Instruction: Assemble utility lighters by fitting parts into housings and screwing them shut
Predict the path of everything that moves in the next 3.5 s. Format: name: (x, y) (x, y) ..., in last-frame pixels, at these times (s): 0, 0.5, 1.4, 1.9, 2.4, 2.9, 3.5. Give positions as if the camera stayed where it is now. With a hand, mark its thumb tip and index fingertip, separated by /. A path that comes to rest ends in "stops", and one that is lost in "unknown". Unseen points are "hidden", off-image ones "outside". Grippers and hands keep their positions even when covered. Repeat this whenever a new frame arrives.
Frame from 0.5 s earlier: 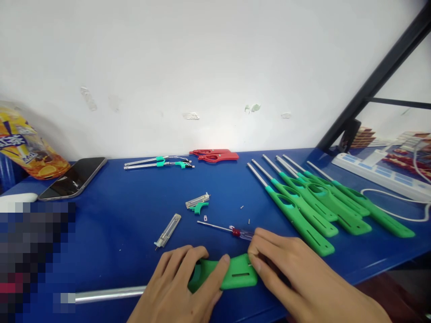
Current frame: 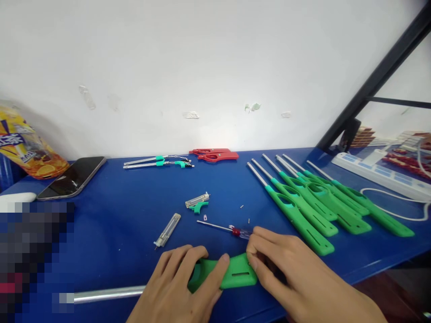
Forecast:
small screwdriver with red and clear handle: (234, 231) (234, 231) (251, 221) (311, 248) (284, 248) (281, 248) (271, 262)
left hand: (209, 281)/(228, 257) (209, 282)/(228, 258) (200, 282)/(239, 270) unknown
right hand: (249, 256)/(254, 276) (248, 258)/(254, 278) (271, 224)/(270, 223) (361, 222)/(329, 229) (314, 234)/(298, 236) (300, 241)/(293, 239) (274, 273)/(279, 248)

